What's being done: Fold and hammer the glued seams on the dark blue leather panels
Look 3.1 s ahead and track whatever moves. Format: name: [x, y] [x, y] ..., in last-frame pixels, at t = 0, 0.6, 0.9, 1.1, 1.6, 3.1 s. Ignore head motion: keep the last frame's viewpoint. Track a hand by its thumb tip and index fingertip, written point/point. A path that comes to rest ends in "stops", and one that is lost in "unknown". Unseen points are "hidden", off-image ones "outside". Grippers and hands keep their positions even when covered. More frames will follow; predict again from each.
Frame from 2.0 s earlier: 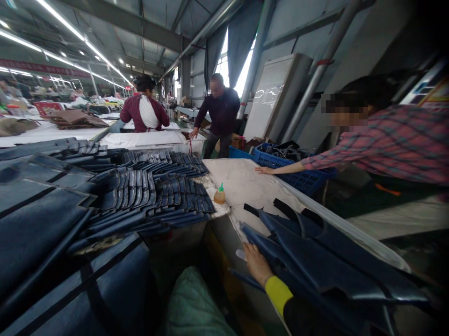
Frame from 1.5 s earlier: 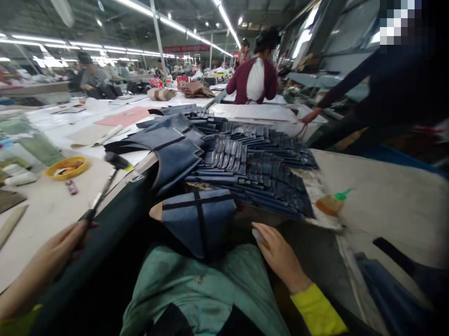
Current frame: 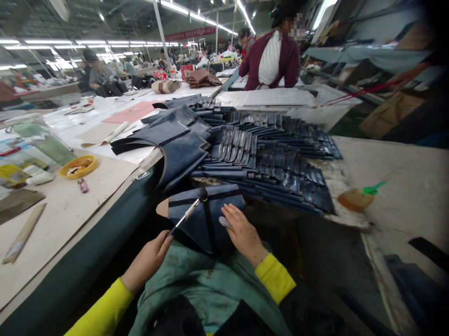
small hammer with black handle: [184, 218] [184, 210] [196, 206] [202, 205] [204, 212] hidden
left hand: [171, 237]/[174, 233] [173, 233]/[176, 226] [185, 227]/[187, 222] [189, 224]/[191, 219] [192, 227]/[193, 222] unknown
right hand: [231, 223]/[221, 209] [232, 223]/[222, 208] [234, 223]/[223, 208] [235, 224]/[223, 208] [235, 223]/[224, 208] [236, 214]/[229, 204]

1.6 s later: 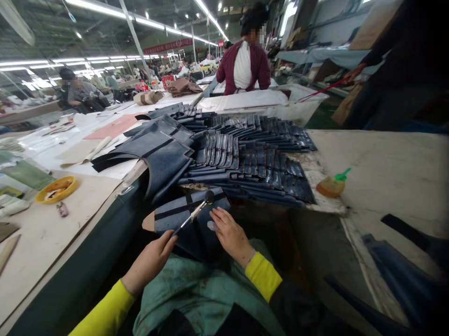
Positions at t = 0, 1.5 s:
right hand: [221, 226]/[209, 212] [222, 216]/[214, 207]

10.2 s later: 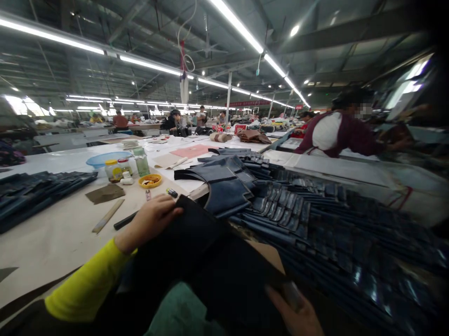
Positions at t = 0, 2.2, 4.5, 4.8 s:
dark blue leather panel with taped seams: [214, 261] [239, 273] [239, 259] [240, 259]
left hand: [180, 209]/[172, 217] [197, 235]/[201, 236] [274, 271]/[282, 262] [273, 269]/[282, 261]
right hand: [265, 283]/[266, 283] [278, 263]/[274, 263] unknown

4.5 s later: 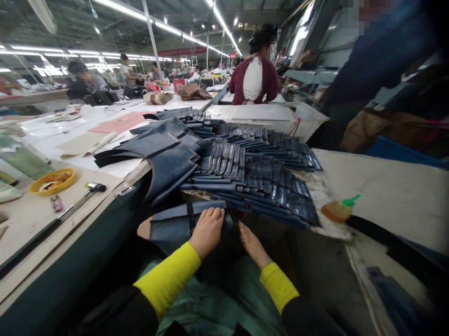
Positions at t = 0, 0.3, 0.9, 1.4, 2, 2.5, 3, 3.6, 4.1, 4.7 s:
dark blue leather panel with taped seams: [189, 227] [190, 226] [189, 226] [183, 231] [186, 236] [185, 232] [186, 232] [187, 231] [185, 231] [184, 237]
left hand: [219, 222]/[225, 211] [219, 221]/[225, 210] [210, 225]/[217, 214] [195, 227]/[199, 214] [180, 233]/[184, 219] [183, 230]/[187, 221] [183, 231]/[187, 220] [185, 233]/[190, 219] [182, 234]/[188, 221] [172, 234]/[175, 220]

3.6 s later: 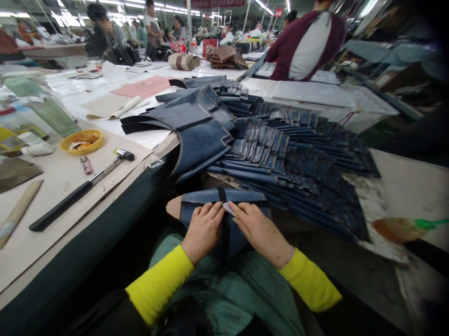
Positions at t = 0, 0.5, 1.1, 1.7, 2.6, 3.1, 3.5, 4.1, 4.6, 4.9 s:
small hammer with black handle: [87, 187] [87, 187] [87, 187] [87, 187] [87, 187] [87, 187] [89, 183] [140, 230] [175, 224] [192, 219]
left hand: [220, 221]/[227, 208] [217, 222]/[225, 209] [208, 220]/[210, 206] [183, 216]/[187, 205] [187, 218]/[189, 203] [162, 213]/[162, 198] [77, 199]/[70, 188] [125, 260]/[129, 260] [164, 258]/[167, 245] [185, 249]/[186, 238]
right hand: [238, 217]/[230, 203] [231, 212]/[222, 203] [220, 210]/[213, 199] [197, 214]/[187, 202] [231, 213]/[224, 202] [268, 213]/[262, 202] [266, 212]/[262, 202] [271, 225]/[265, 213] stops

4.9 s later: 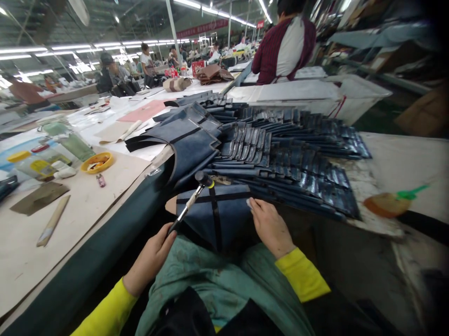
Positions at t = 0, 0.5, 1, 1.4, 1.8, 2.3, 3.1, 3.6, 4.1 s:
small hammer with black handle: [184, 212] [198, 216] [190, 219] [200, 219] [218, 213] [231, 208] [180, 213] [112, 191] [94, 203]
left hand: [177, 233]/[180, 227] [187, 231]/[188, 223] [178, 239]/[179, 227] [187, 238]/[189, 228] [205, 229]/[205, 218] [221, 221]/[221, 210] [171, 236]/[172, 223] [110, 208]/[108, 200] [168, 209]/[171, 196]
right hand: [254, 211]/[250, 201] [254, 212]/[251, 201] [254, 211]/[251, 201] [256, 214]/[251, 202] [259, 214]/[254, 202] [259, 214]/[254, 202] [257, 214]/[253, 202] [255, 205]/[256, 197] [242, 188]/[244, 194]

